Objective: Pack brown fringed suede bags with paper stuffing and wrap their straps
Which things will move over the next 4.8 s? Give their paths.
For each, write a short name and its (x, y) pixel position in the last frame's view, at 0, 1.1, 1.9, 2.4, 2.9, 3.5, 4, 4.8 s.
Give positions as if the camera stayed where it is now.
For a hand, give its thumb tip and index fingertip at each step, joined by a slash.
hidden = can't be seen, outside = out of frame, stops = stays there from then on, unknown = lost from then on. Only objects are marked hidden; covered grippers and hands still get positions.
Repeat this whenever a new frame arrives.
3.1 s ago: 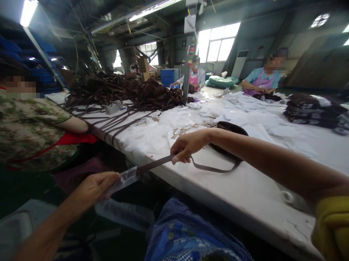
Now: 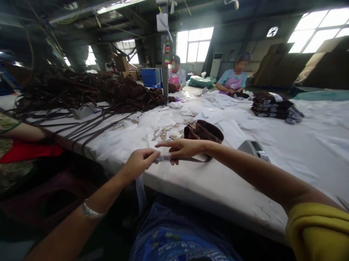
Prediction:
brown fringed suede bag: (204, 133) (206, 141) (205, 139) (203, 140) (202, 141) (201, 136) stops
long brown bag strap: (165, 157) (185, 175) (184, 165) (187, 167) (189, 161) (190, 185) (174, 179) (184, 182)
clear plastic strap sleeve: (150, 161) (177, 180) (177, 170) (180, 171) (186, 165) (186, 190) (172, 183) (184, 182)
left hand: (160, 153)/(160, 159) (182, 162)/(184, 165) (182, 165)/(179, 171) (183, 168)/(180, 174) (193, 161)/(190, 165) (181, 201)/(178, 204) (170, 194)/(165, 204) (180, 186)/(178, 186)
right hand: (168, 156)/(156, 145) (191, 172)/(187, 169) (198, 162)/(187, 158) (195, 163)/(191, 162) (194, 165)/(186, 157) (207, 157)/(204, 158) (179, 193)/(170, 175) (188, 186)/(178, 179)

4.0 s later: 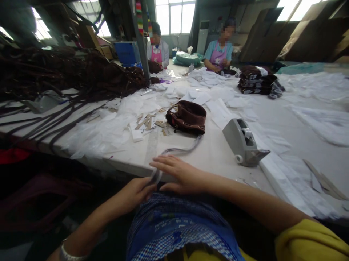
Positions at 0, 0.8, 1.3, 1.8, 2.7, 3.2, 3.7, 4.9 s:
long brown bag strap: (159, 170) (170, 170) (172, 159) (174, 157) (185, 164) (178, 193) (170, 191) (169, 192)
clear plastic strap sleeve: (157, 174) (170, 170) (172, 159) (174, 157) (185, 164) (178, 193) (170, 191) (169, 192)
left hand: (156, 185)/(152, 195) (166, 175)/(165, 175) (161, 161)/(160, 162) (173, 159)/(172, 153) (126, 164)/(134, 162) (158, 156)/(161, 156) (156, 148)/(164, 148) (164, 145)/(164, 147)
right hand: (165, 183)/(153, 166) (174, 173)/(164, 168) (182, 161)/(176, 159) (177, 159)/(175, 157) (192, 168)/(187, 162) (177, 147)/(168, 141) (172, 144)/(173, 145) (169, 154)/(169, 154)

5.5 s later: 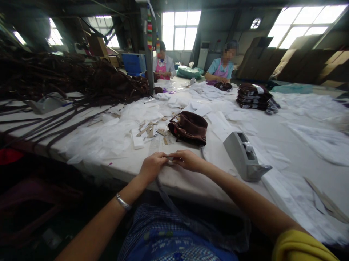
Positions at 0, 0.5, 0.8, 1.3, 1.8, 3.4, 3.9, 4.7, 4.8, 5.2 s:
long brown bag strap: (172, 209) (171, 205) (172, 205) (173, 210) (173, 209) (172, 218) (171, 205) (172, 180) (173, 180) (174, 174)
clear plastic strap sleeve: (172, 209) (171, 205) (172, 205) (173, 210) (173, 209) (172, 218) (171, 205) (172, 180) (173, 180) (174, 174)
left hand: (166, 162)/(169, 162) (170, 159)/(171, 160) (170, 162)/(171, 159) (169, 159)/(171, 153) (168, 162)/(170, 161) (171, 162)/(176, 158) (174, 160)/(173, 159) (172, 162)/(173, 159) (171, 163)/(172, 157) (176, 163)/(183, 162)
right hand: (174, 163)/(167, 161) (176, 166)/(173, 166) (177, 158)/(172, 159) (175, 164)/(170, 164) (172, 168)/(168, 169) (175, 174)/(172, 168) (175, 171)/(176, 169) (175, 172)/(178, 169) (173, 172)/(177, 168) (183, 174)/(177, 170)

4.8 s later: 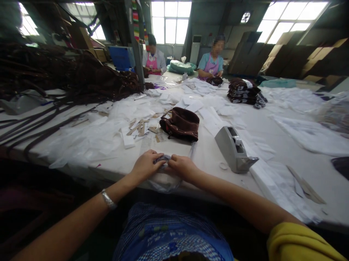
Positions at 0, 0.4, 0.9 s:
long brown bag strap: (165, 178) (167, 171) (167, 168)
clear plastic strap sleeve: (165, 178) (167, 171) (167, 168)
left hand: (163, 160)/(164, 155) (169, 160)/(175, 159) (165, 159)/(170, 149)
right hand: (165, 169)/(170, 165) (175, 171)/(170, 167) (168, 172)/(171, 169)

